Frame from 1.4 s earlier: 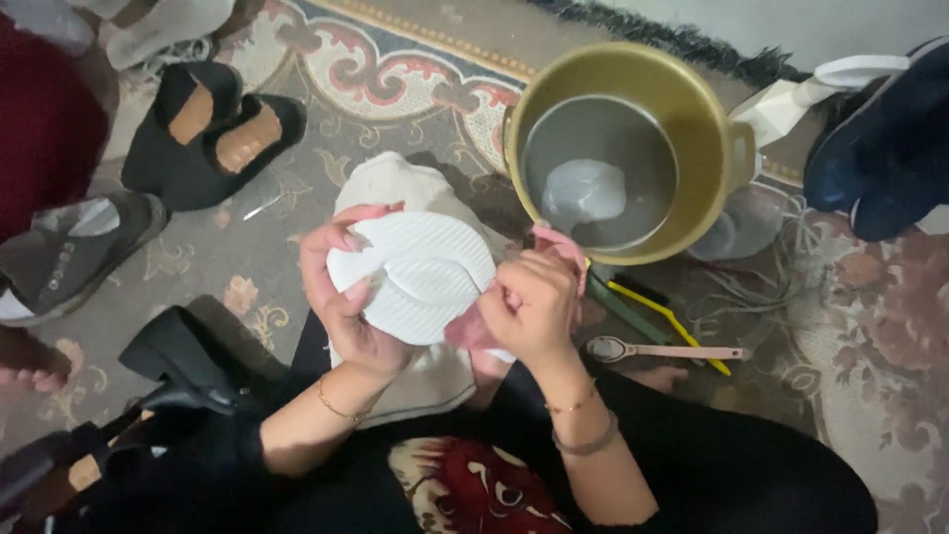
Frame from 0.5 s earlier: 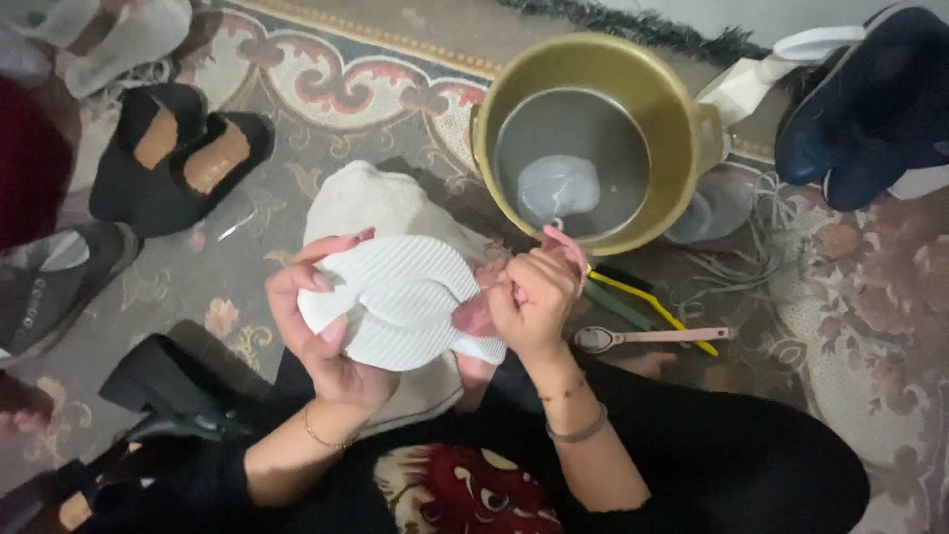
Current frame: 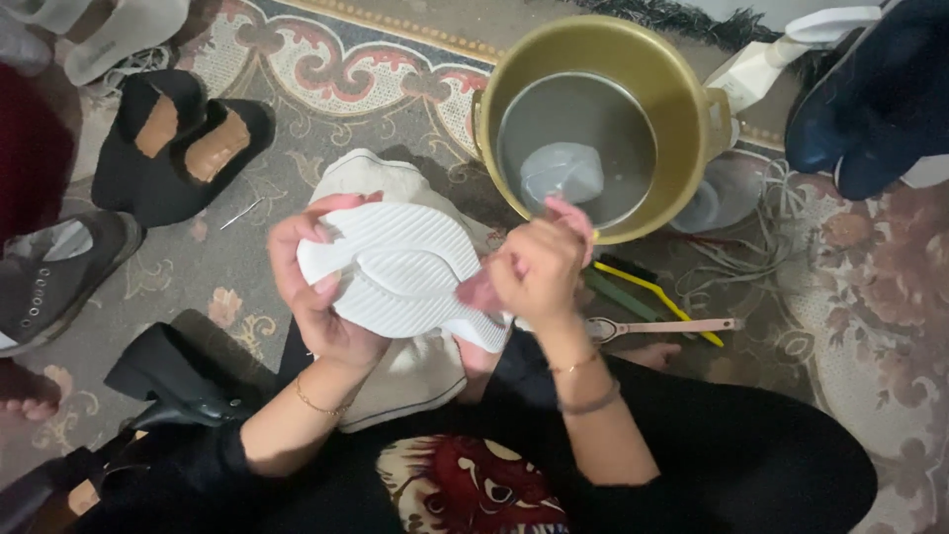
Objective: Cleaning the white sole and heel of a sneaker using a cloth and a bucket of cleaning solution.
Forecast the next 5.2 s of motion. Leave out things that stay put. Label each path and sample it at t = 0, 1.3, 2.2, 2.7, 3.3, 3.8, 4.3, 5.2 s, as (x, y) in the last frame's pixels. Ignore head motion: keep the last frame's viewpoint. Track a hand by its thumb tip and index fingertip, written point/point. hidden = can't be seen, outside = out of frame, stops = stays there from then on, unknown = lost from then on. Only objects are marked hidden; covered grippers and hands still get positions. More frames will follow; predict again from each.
white sneaker: (405, 274) (424, 241) (416, 247) (416, 256) (421, 258) (418, 257) (404, 243) (482, 266)
pink cloth: (516, 267) (522, 240) (516, 250) (515, 257) (523, 261) (520, 260) (542, 299) (541, 314)
left hand: (325, 277)/(318, 243) (352, 226)/(345, 187) (362, 254)/(327, 215) (348, 258)/(323, 214) (354, 264)/(330, 223) (363, 266)/(336, 224) (435, 264)/(379, 221) (486, 210)/(509, 210)
right hand: (494, 253)/(505, 275) (488, 246)/(504, 266) (471, 268)/(486, 284) (500, 242)/(521, 265) (502, 253)/(515, 271) (478, 269)/(495, 292) (549, 258)/(543, 274) (522, 282)/(533, 295)

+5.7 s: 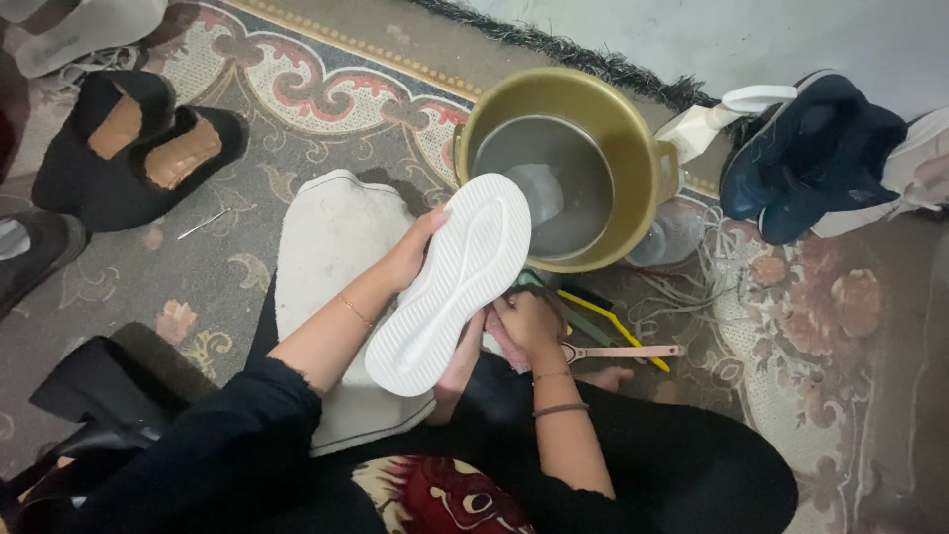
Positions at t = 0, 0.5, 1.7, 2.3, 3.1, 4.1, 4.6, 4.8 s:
white sneaker: (451, 283) (450, 283) (385, 287) (377, 299) (382, 299) (383, 303) (379, 295) (378, 295)
pink cloth: (509, 335) (508, 337) (490, 321) (487, 296) (495, 295) (481, 320) (504, 294) (494, 295)
left hand: (450, 208)/(477, 194) (447, 192)/(469, 201) (378, 288)/(333, 227) (356, 315)/(365, 291) (363, 329)/(369, 321) (354, 331)/(370, 345) (353, 323)/(368, 337) (350, 320)/(365, 334)
right hand: (491, 298)/(501, 315) (489, 297)/(501, 313) (489, 294)/(501, 315) (475, 270)/(491, 306) (461, 292)/(476, 320) (470, 301)/(486, 326) (462, 295)/(475, 318) (467, 292)/(485, 313)

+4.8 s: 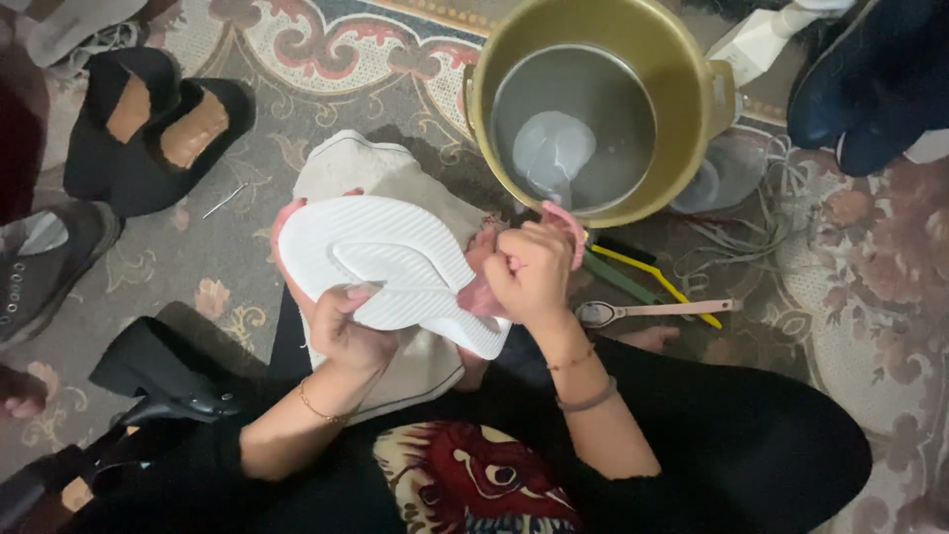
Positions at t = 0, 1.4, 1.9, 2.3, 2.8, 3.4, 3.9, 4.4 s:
pink cloth: (516, 263) (524, 255) (541, 248) (542, 249) (534, 254) (529, 250) (510, 247) (513, 246)
left hand: (364, 298)/(382, 311) (371, 293)/(383, 303) (377, 288)/(384, 296) (396, 294)/(396, 293) (370, 302)/(376, 285) (311, 295)/(311, 209) (298, 301)/(334, 214) (304, 304)/(340, 221)
right hand: (487, 261)/(508, 283) (486, 259)/(504, 286) (495, 256)/(502, 277) (507, 252)/(511, 271) (469, 275)/(482, 302) (472, 264)/(482, 289) (475, 243)/(488, 279) (441, 264)/(461, 302)

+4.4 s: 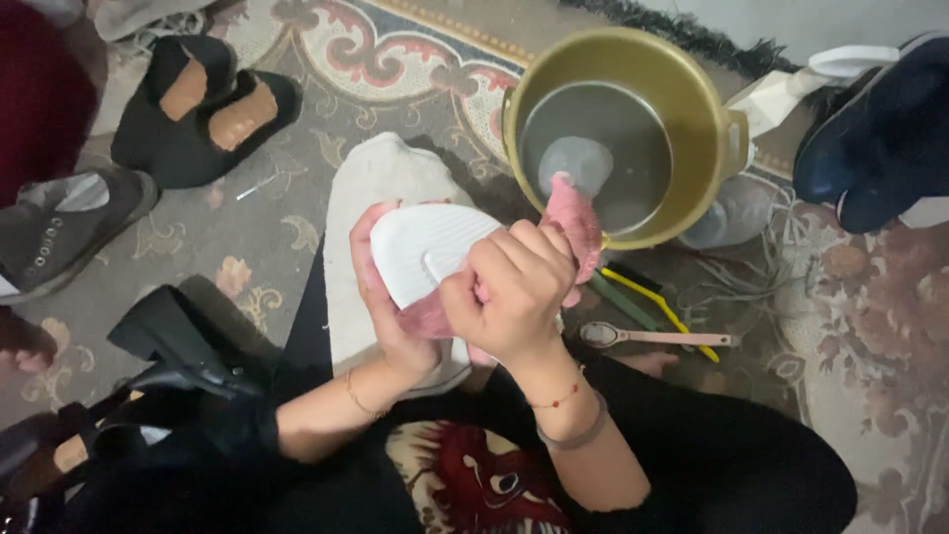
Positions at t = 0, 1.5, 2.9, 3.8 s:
white sneaker: (437, 266) (436, 238) (480, 192) (486, 234)
pink cloth: (546, 248) (582, 329) (502, 348) (525, 351)
left hand: (355, 276)/(392, 209) (351, 173)/(384, 139) (493, 178)/(468, 130) (470, 154)/(500, 174)
right hand: (478, 257)/(492, 294) (578, 276)/(579, 297) (494, 344)/(576, 282) (531, 325)/(585, 292)

